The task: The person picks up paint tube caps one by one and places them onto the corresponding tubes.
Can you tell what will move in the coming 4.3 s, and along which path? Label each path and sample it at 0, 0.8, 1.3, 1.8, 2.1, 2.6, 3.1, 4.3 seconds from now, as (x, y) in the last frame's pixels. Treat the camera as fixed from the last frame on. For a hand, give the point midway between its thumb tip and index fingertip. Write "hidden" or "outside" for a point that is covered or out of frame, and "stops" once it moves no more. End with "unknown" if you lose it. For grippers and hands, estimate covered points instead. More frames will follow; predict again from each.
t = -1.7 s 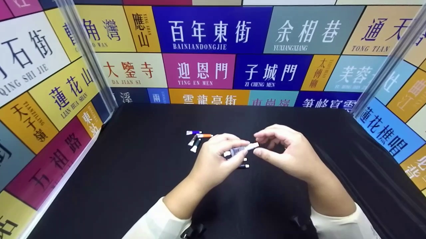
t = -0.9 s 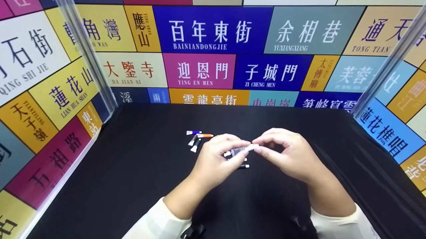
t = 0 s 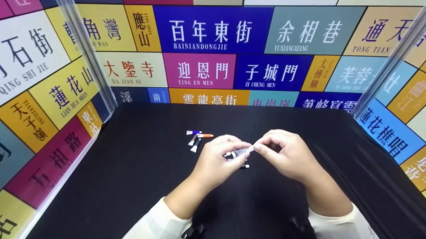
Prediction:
white paint tube: (242, 151) (241, 141) (236, 139) (233, 138) (232, 142) (232, 145) stops
small white cap: (254, 147) (252, 138) (245, 136) (240, 136) (239, 141) (237, 145) stops
left hand: (254, 146) (247, 138) (240, 136) (237, 136) (236, 139) (235, 142) (235, 144) (228, 136)
right hand: (259, 145) (266, 134) (280, 123) (290, 121) (293, 123) (296, 128) (297, 136) (292, 153)

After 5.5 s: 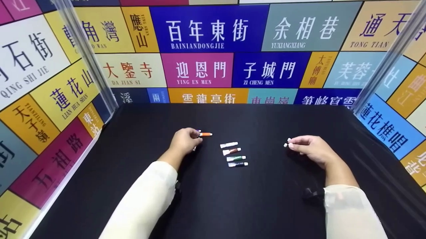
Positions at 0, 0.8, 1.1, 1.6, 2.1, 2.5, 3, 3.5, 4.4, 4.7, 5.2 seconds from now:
dark teal paint tube: hidden (197, 142) (196, 142) (197, 139) (202, 134) (205, 133) (211, 134) (217, 133) (225, 133) (228, 133) (230, 134)
small white cap: (291, 145) (286, 142) (284, 141) (283, 140) (281, 138) (278, 137) (276, 136) (273, 137) (268, 140) stops
left hand: (205, 135) (198, 140) (198, 141) (199, 139) (205, 135) (208, 133) (215, 134) (221, 132) (229, 132) (230, 132) (234, 133)
right hand: (293, 141) (288, 138) (286, 138) (284, 137) (283, 135) (281, 134) (279, 134) (277, 135) (274, 140) stops

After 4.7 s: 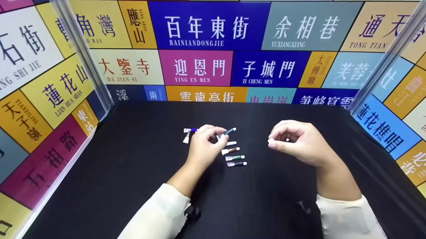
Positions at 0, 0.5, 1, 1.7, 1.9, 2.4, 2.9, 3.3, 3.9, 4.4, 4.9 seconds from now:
dark teal paint tube: (228, 133) (231, 133) (235, 135) (241, 139) (243, 140) (248, 145) stops
small white cap: (271, 141) (271, 143) (273, 148) (278, 147) (278, 146) (274, 137) (267, 141) (263, 143) stops
left hand: (230, 131) (234, 132) (239, 133) (245, 136) (247, 138) (252, 142) stops
right hand: (275, 140) (275, 143) (277, 146) (282, 146) (282, 145) (278, 138) (272, 141) (268, 142) stops

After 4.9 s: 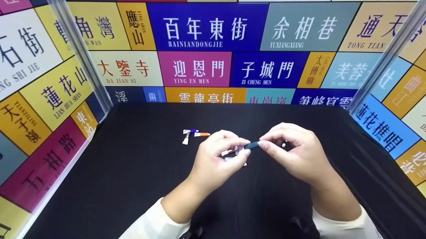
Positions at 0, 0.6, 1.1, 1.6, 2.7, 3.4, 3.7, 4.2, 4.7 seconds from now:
dark teal paint tube: (249, 146) (249, 145) (248, 144) (248, 144) (247, 142) (236, 134) (233, 131) (231, 132) (227, 135)
small white cap: (260, 143) (261, 141) (260, 142) (259, 141) (260, 139) (246, 130) (241, 127) (239, 129) (234, 133)
left hand: (253, 145) (253, 144) (252, 143) (252, 143) (251, 142) (238, 133) (234, 130) (234, 131) (230, 133)
right hand: (265, 140) (267, 139) (266, 141) (263, 140) (263, 137) (272, 124) (278, 119) (283, 117) (293, 117)

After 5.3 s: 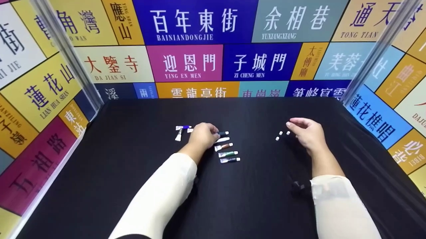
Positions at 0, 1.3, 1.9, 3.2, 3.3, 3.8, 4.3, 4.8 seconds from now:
dark brown paint tube: (179, 135) (179, 135) (179, 135) hidden hidden hidden hidden (181, 126)
small white cap: (288, 133) (289, 134) (289, 132) (283, 124) (283, 124) (279, 122) (276, 120) (271, 118)
left hand: (222, 131) (222, 133) (216, 129) (186, 132) (182, 133) (173, 132) (174, 130) (187, 123)
right hand: (292, 119) (291, 131) (292, 128) (285, 119) (285, 119) (282, 118) (279, 116) (273, 114)

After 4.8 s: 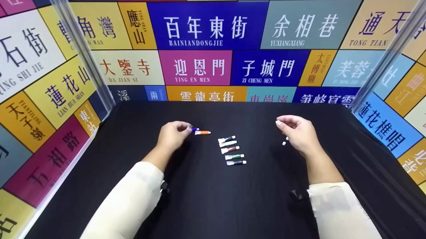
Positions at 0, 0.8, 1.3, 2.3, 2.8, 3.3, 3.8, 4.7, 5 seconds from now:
dark brown paint tube: (190, 127) (200, 132) (203, 132) (217, 136) (217, 137) (218, 139) (220, 140) (226, 143) (227, 143)
small white cap: (278, 122) (270, 122) (268, 122) (263, 125) (262, 126) (255, 131) (251, 134) (242, 141) (240, 142)
left hand: (195, 125) (205, 126) (207, 128) (222, 132) (224, 135) (226, 136) (227, 138) (235, 141) (235, 141)
right hand: (280, 119) (273, 117) (271, 118) (267, 123) (266, 124) (259, 129) (255, 132) (245, 140) (244, 141)

